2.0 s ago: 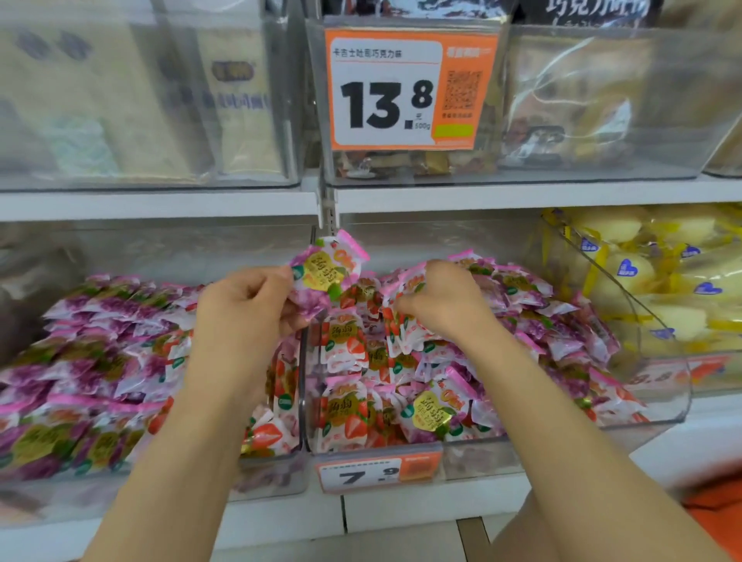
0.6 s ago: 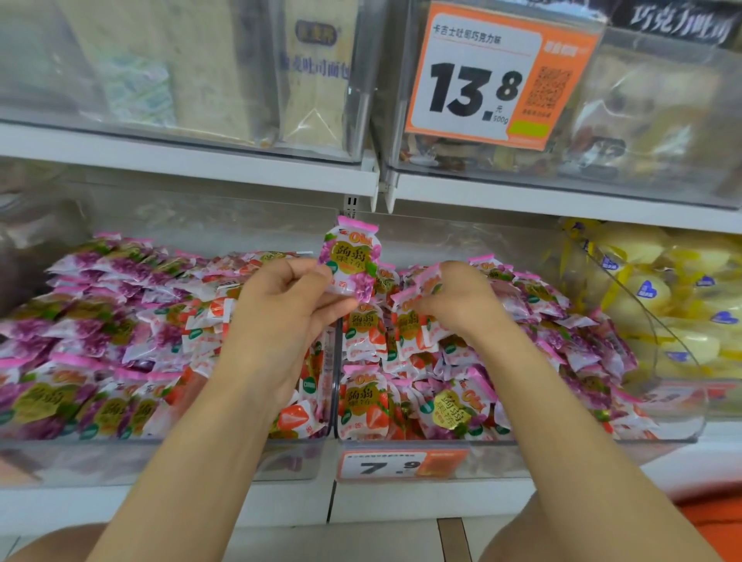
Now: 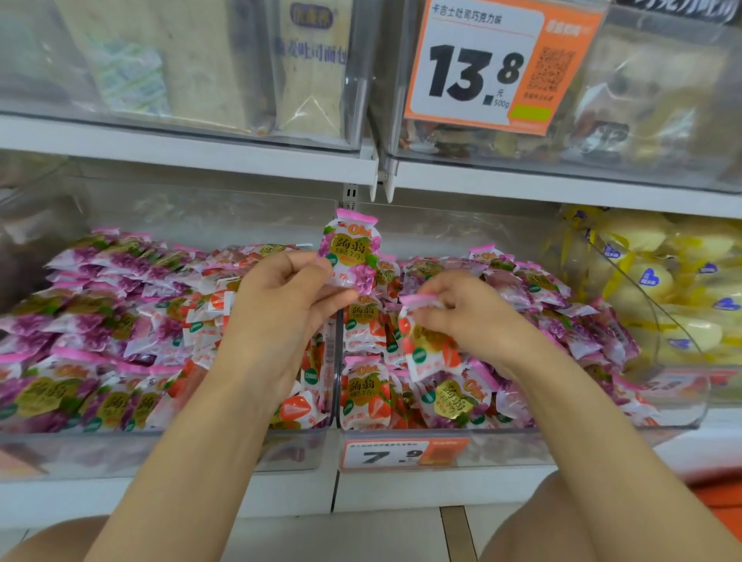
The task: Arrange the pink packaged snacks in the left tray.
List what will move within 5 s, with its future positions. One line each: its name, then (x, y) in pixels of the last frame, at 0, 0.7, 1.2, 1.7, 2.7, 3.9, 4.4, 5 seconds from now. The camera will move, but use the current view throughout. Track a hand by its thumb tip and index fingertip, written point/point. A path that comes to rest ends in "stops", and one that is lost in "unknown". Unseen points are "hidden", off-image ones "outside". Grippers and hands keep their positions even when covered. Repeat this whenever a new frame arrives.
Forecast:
purple grape jelly packet: (350, 250) (368, 254) (418, 277) (409, 284) (99, 364) (139, 324) (122, 325) (146, 300)
red strawberry jelly packet: (427, 338) (408, 400) (408, 400) (408, 400) hidden hidden hidden hidden
purple grape jelly packet: (452, 399) (452, 399) (477, 356) (454, 323) (123, 385) (135, 396) stops
left hand: (330, 261)/(338, 265) (349, 262)/(352, 255) (402, 287)/(415, 261) (422, 303)/(428, 272) outside (29, 296)/(27, 261) outside outside
right hand: (407, 313)/(411, 299) (427, 359)/(416, 337) (475, 367)/(476, 342) (439, 342)/(444, 272) (88, 376)/(120, 352) (123, 333)/(120, 303) (104, 308)/(120, 303) (153, 274)/(154, 287)

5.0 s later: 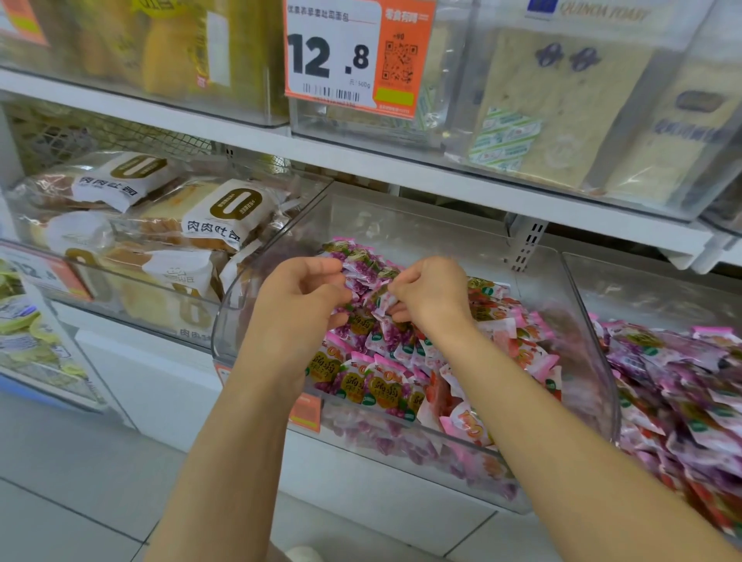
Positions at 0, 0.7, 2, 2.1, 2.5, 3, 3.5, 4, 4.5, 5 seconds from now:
purple grape jelly packet: (383, 306) (365, 314) (399, 332) (399, 332) (399, 332) hidden hidden hidden hidden hidden
red strawberry jelly packet: (436, 400) (436, 400) (436, 400) (436, 400) (430, 395) (430, 294) (405, 310) (413, 310) (426, 302) (429, 304)
red strawberry jelly packet: (499, 336) (499, 336) (499, 336) (499, 336) (499, 336) (499, 336) (503, 332) (457, 318) (495, 284) (463, 305)
left hand: (340, 281)/(341, 258) (339, 282)/(342, 257) (354, 286)/(357, 263) (361, 288)/(365, 266) (391, 299)/(398, 283) (468, 292)/(460, 298) (413, 311)/(415, 301) (434, 299)/(429, 298) (425, 312)/(407, 289) (431, 289)/(426, 296)
right hand: (394, 285)/(391, 297) (362, 333)/(390, 323) (382, 385)/(386, 362) (422, 350)/(412, 338) (428, 383)/(425, 375) (453, 298)/(439, 299) (484, 323)/(495, 296) (471, 340)/(453, 324) (484, 297)/(495, 252) (450, 305)/(456, 290)

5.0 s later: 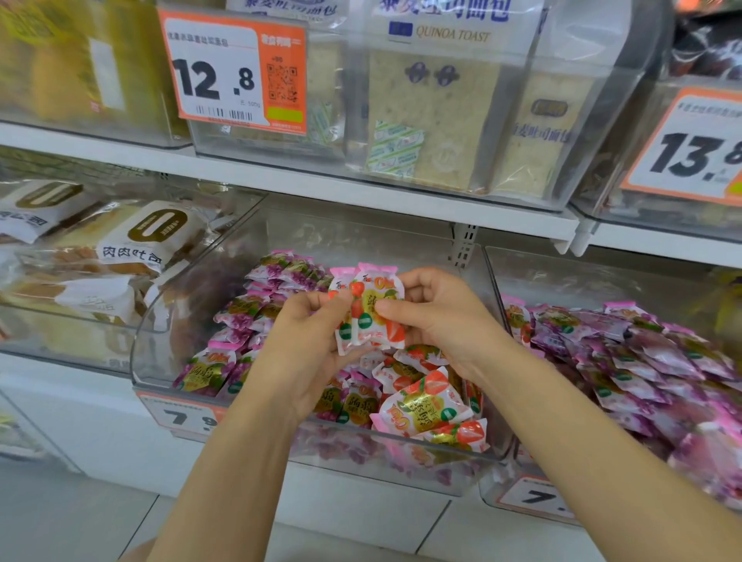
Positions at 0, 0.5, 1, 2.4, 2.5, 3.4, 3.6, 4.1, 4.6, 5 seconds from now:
red strawberry jelly packet: (351, 308) (309, 300) (394, 306) (549, 407) (525, 426) (571, 401) (605, 385) (580, 437) (581, 447) (591, 450)
red strawberry jelly packet: (379, 306) (330, 299) (422, 306) (596, 410) (560, 429) (533, 435) stops
red strawberry jelly packet: hidden (391, 310) (505, 300) (565, 325) stops
left hand: (351, 293)/(349, 300) (315, 295)/(305, 294) (396, 300)/(395, 306) (536, 315)/(544, 283) (526, 318)/(530, 289) (562, 330)/(585, 304) (571, 334)/(596, 307) (570, 336)/(594, 308) (605, 343)/(638, 318) (589, 356)/(620, 328)
right hand: (370, 307)/(377, 292) (379, 326)/(395, 307) (506, 319)/(476, 311) (553, 380)/(552, 378) (520, 392)/(523, 395) (566, 400)/(555, 352) (596, 382)/(579, 351) (570, 404)/(569, 375) (585, 432)/(559, 416) (587, 415)/(584, 364)

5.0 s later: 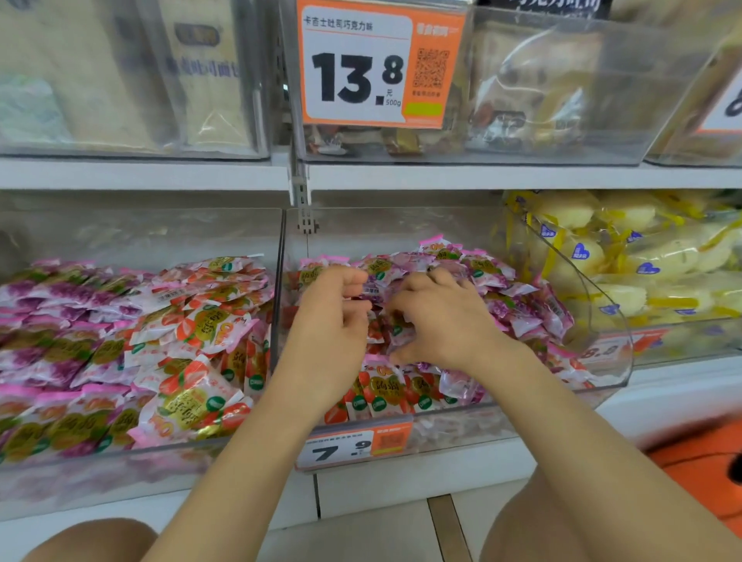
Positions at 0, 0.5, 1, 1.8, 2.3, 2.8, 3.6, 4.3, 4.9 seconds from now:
purple grape jelly packet: (400, 330) (411, 333) (412, 321) (396, 293) (273, 288) (89, 291) (126, 285) (104, 275) hidden
purple grape jelly packet: hidden hidden hidden (385, 294) (201, 310) outside outside outside outside
purple grape jelly packet: hidden hidden hidden (379, 304) (244, 336) outside outside (8, 326) (4, 321)
left hand: (356, 303)/(373, 269) (361, 305)/(371, 272) (361, 304)/(372, 271) (359, 244)/(407, 258) (281, 313)/(272, 287) (3, 314)/(20, 287) outside (17, 313)/(17, 301) (22, 316)/(31, 293)
right hand: (384, 355)/(386, 307) (403, 344)/(411, 297) (413, 320)/(416, 299) (377, 314)/(362, 253) (285, 292)/(267, 251) (53, 288)/(97, 250) (124, 275)/(151, 259) (98, 269)/(117, 262) (10, 283)/(30, 271)

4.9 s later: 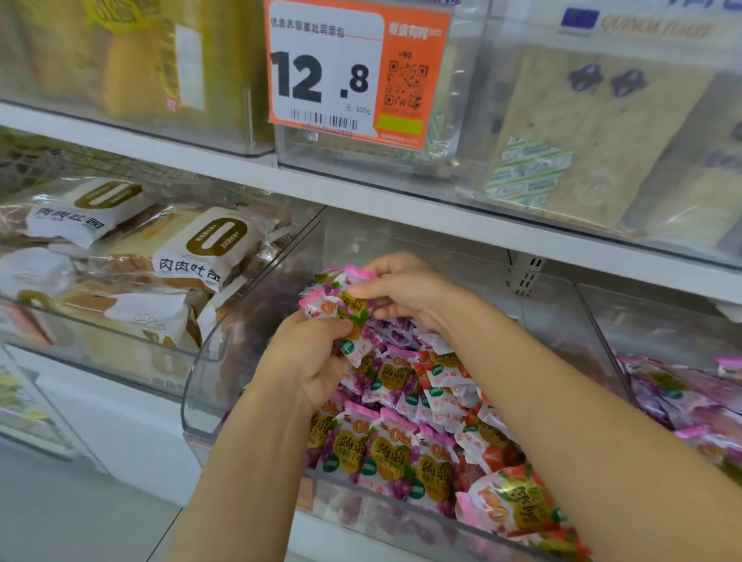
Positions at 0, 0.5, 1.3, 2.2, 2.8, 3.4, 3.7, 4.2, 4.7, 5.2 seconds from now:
purple grape jelly packet: (355, 297) (374, 293) (394, 312) (394, 312) (394, 312) hidden hidden hidden hidden hidden
purple grape jelly packet: (337, 323) (330, 317) (378, 354) (386, 374) hidden hidden hidden hidden hidden hidden
red strawberry jelly packets: hidden hidden hidden (449, 366) (458, 332) (393, 334) (391, 336) (422, 337) (575, 357) (722, 390)
red strawberry jelly packet: hidden hidden hidden hidden hidden (462, 376) (475, 370) (465, 321) (635, 378) outside
left hand: (354, 325)/(361, 305) (333, 313)/(333, 311) (319, 311)/(312, 277) (378, 313)/(384, 291) (441, 321)/(444, 334) (402, 329)/(374, 308) (402, 333)/(373, 309) (440, 332)/(424, 316) (621, 387)/(604, 349) (735, 386)/outside
right hand: (345, 290)/(349, 281) (382, 266)/(390, 266) (368, 355)/(386, 323) (425, 412)/(432, 349) (465, 341)/(460, 306) (441, 398)/(489, 382) (472, 369)/(496, 376) (471, 336)/(473, 351) (631, 394)/(626, 365) outside

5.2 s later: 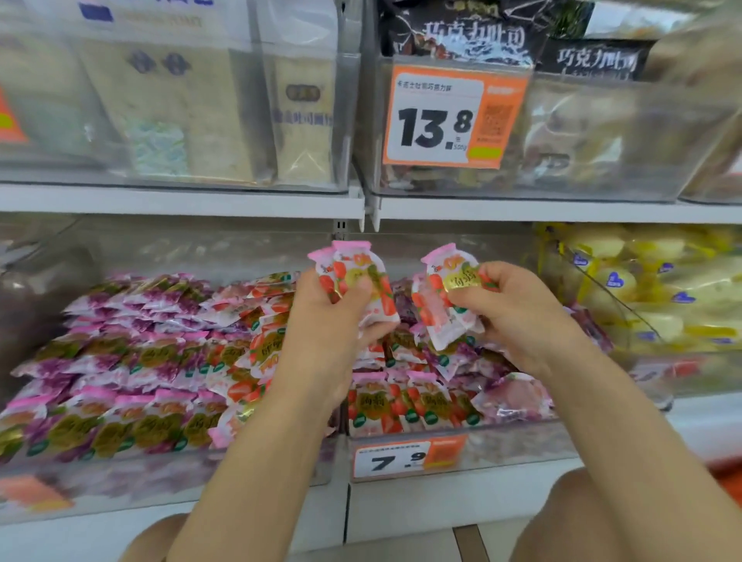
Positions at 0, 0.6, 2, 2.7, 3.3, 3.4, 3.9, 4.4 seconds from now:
red strawberry jelly packets: (355, 282) (358, 285) (352, 270) (421, 285) (382, 286) (379, 291) (388, 296) (388, 296)
red strawberry jelly packet: (450, 294) (438, 332) (399, 338) stops
left hand: (369, 277)/(373, 262) (363, 279)/(371, 262) (355, 275)/(356, 258) (327, 271)/(318, 239) (336, 270)/(337, 241) (337, 271)/(338, 242) (339, 265)/(342, 236) (377, 260)/(384, 234)
right hand: (443, 295)/(463, 296) (437, 317)/(445, 334) (410, 272)/(404, 287) (409, 276)/(422, 270) (367, 277)/(388, 260) (367, 286)/(386, 261) (415, 270)/(390, 263) (417, 310)/(415, 289)

